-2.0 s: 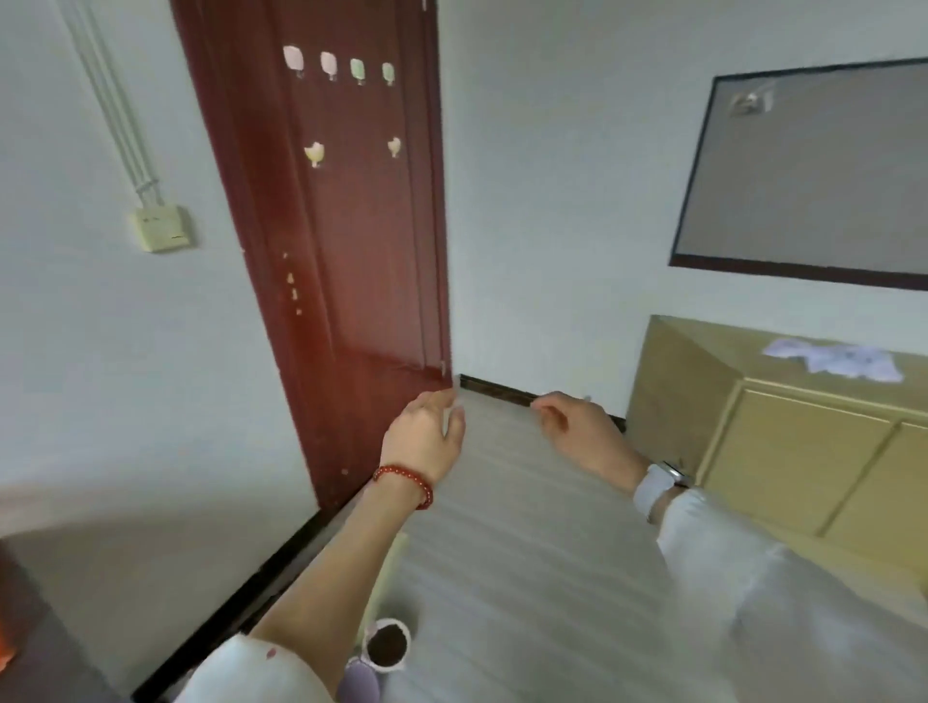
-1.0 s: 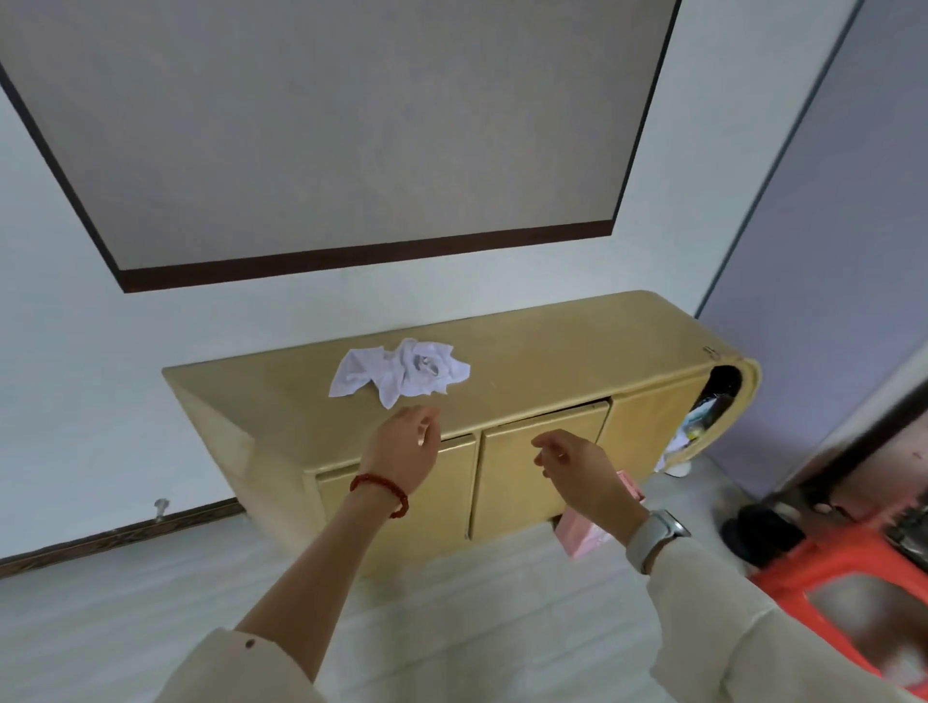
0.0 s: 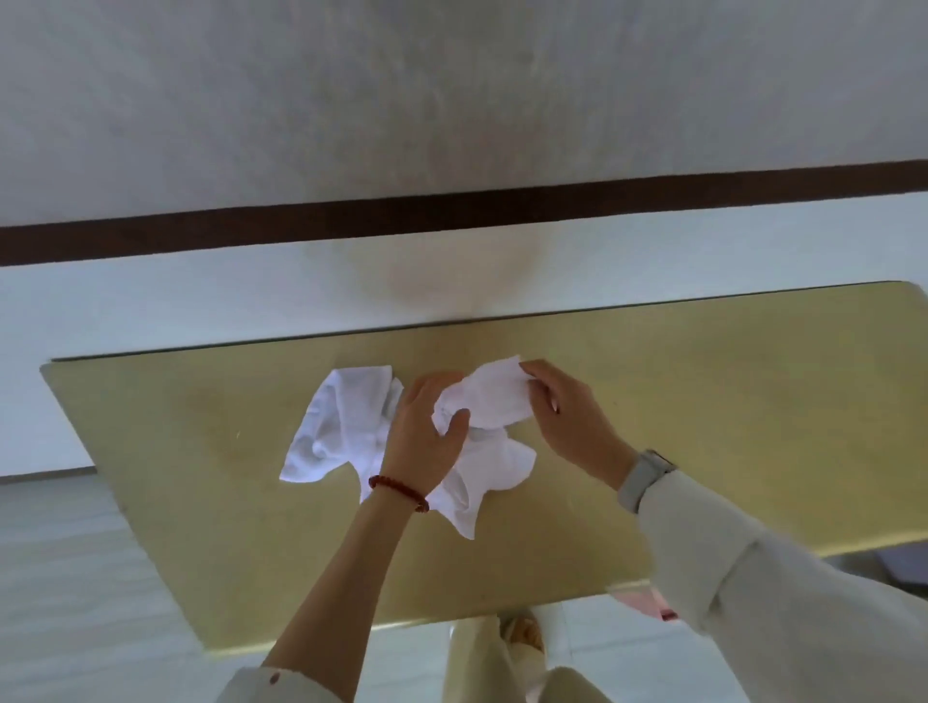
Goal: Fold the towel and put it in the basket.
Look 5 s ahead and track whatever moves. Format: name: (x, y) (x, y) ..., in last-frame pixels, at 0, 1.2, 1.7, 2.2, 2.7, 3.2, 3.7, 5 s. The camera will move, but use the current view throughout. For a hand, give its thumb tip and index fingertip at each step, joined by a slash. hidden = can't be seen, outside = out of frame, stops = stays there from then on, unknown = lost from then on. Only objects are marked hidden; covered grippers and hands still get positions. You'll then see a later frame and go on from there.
white towel: (486, 406) (720, 392) (684, 456) (670, 455) (668, 455) (669, 454) (671, 452) (651, 438)
left hand: (464, 408)/(461, 368) (701, 413)/(696, 405) (631, 406)/(635, 407) (613, 385)/(611, 383) (662, 396)/(650, 401) (662, 388)/(657, 400) (662, 403)/(659, 394) (669, 413)/(656, 399)
right hand: (534, 378)/(514, 368) (886, 442)/(862, 449) (803, 436)/(789, 436) (776, 421)/(766, 413) (713, 407)/(703, 411) (714, 395)/(703, 405) (725, 418)/(706, 406) (725, 424)/(719, 445)

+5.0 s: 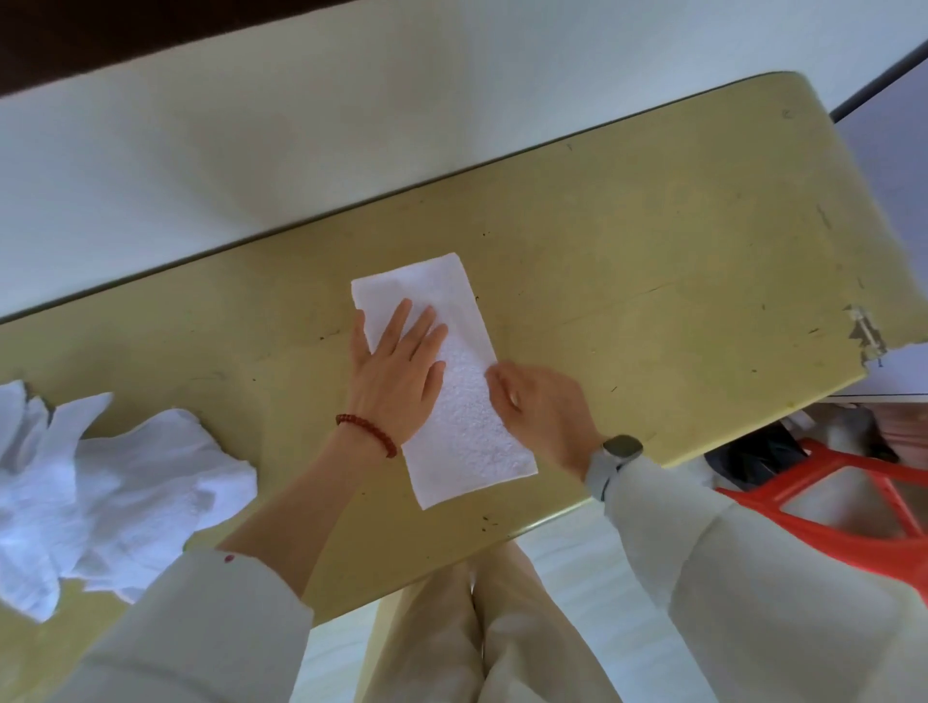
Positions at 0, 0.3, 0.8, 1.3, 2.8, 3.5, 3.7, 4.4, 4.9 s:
white towel: (444, 380) (443, 379) (447, 384) (451, 358) (465, 354) (461, 359) (461, 359) (466, 360) (417, 372)
left hand: (436, 360)/(432, 336) (436, 377)/(429, 332) (434, 380)/(428, 336) (408, 272)/(404, 262) (418, 395)/(417, 401) (412, 349)/(427, 330) (435, 354)/(427, 322) (437, 361)/(419, 318) (403, 379)/(306, 307)
right hand: (493, 369)/(496, 392) (452, 264)/(448, 235) (458, 258)/(447, 252) (482, 246)/(459, 237) (514, 402)/(504, 399) (511, 370)/(488, 334) (476, 348)/(475, 314) (487, 319)/(502, 303) (461, 349)/(446, 349)

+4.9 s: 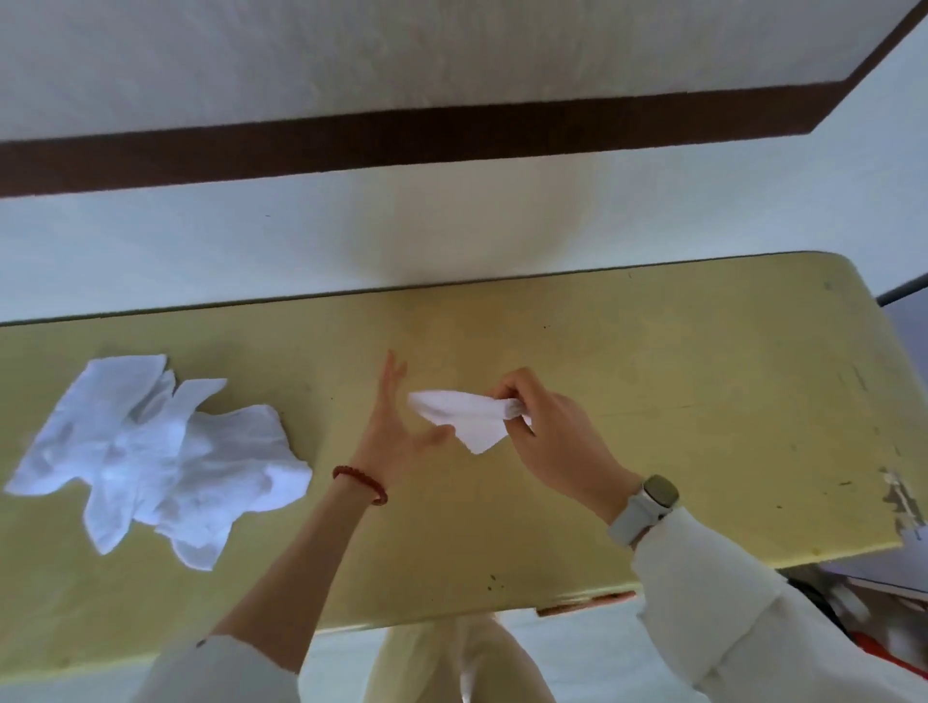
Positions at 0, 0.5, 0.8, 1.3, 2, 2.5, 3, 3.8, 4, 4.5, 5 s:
white towel: (470, 416) (197, 640) outside hidden hidden hidden hidden hidden hidden hidden hidden
left hand: (452, 424)/(392, 348) (87, 700)/outside unknown
right hand: (510, 406)/(497, 403) (229, 595)/(255, 582) outside unknown

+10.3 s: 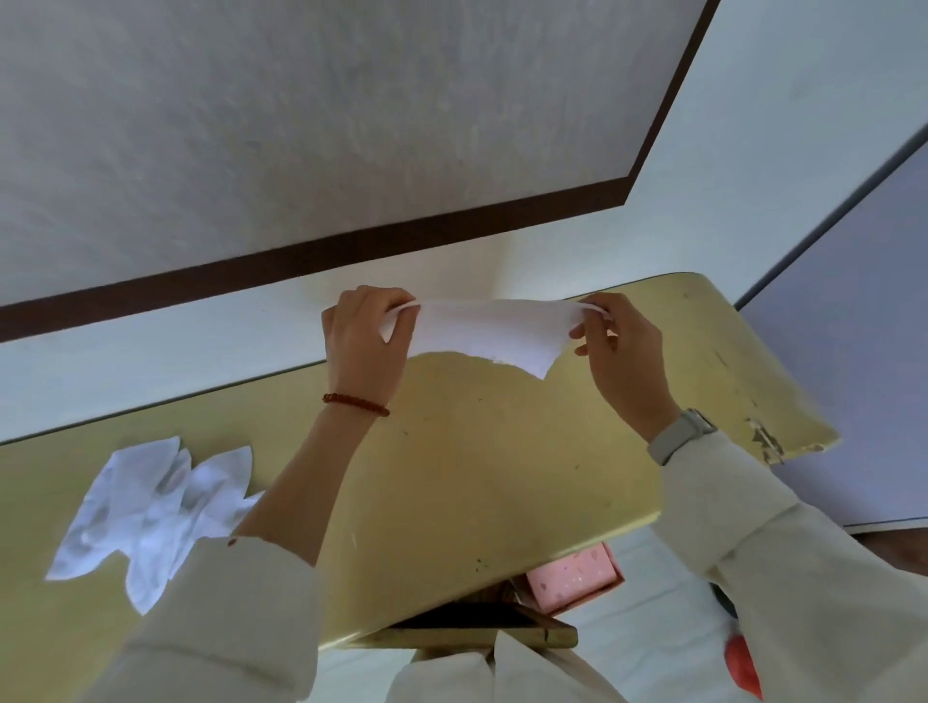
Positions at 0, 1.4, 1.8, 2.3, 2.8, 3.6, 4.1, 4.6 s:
white towel: (490, 330) (484, 434) (483, 431) (479, 428) (477, 430) (480, 431) (478, 427) (471, 427)
left hand: (409, 299)/(408, 303) (417, 417)/(420, 413) (414, 411)/(417, 411) (448, 408)/(450, 409) (450, 404)/(452, 412) (465, 443)/(460, 423) (459, 440)/(458, 412) (488, 505)/(480, 493)
right hand: (594, 308)/(577, 304) (551, 404)/(549, 398) (555, 403)/(550, 402) (490, 406)/(486, 408) (487, 401)/(484, 410) (496, 440)/(495, 415) (551, 429)/(536, 418) (542, 483)/(537, 483)

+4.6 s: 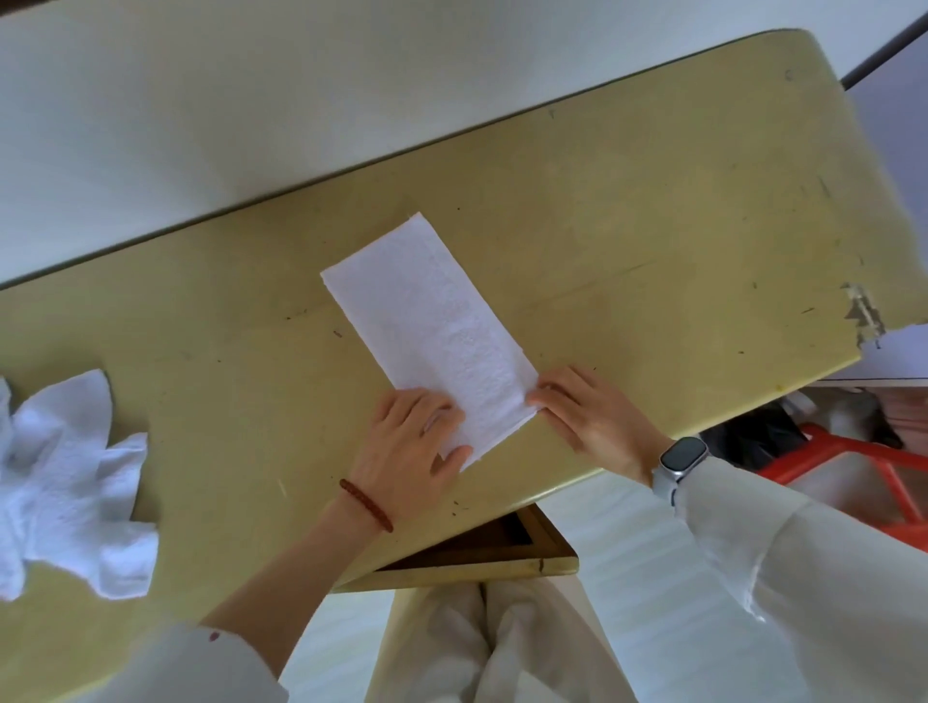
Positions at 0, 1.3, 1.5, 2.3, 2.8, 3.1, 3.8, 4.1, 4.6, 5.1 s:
white towel: (431, 341) (431, 342) (429, 330) (425, 301) (427, 300) (416, 294) (422, 300) (427, 299) (425, 298) (253, 393)
left hand: (465, 438)/(454, 419) (402, 392)/(413, 401) (385, 333)/(394, 338) (356, 253)/(363, 259) (365, 243)/(354, 252) (332, 250)/(334, 235) (403, 317)/(381, 271) (404, 318)/(380, 272) (403, 317)/(382, 275) (270, 409)/(253, 380)
right hand: (542, 400)/(535, 398) (506, 357)/(495, 354) (482, 294)/(470, 293) (460, 218)/(459, 229) (474, 238)/(465, 238) (467, 227)/(455, 204) (474, 263)/(468, 243) (464, 271)/(474, 283) (454, 268)/(453, 278) (245, 365)/(223, 358)

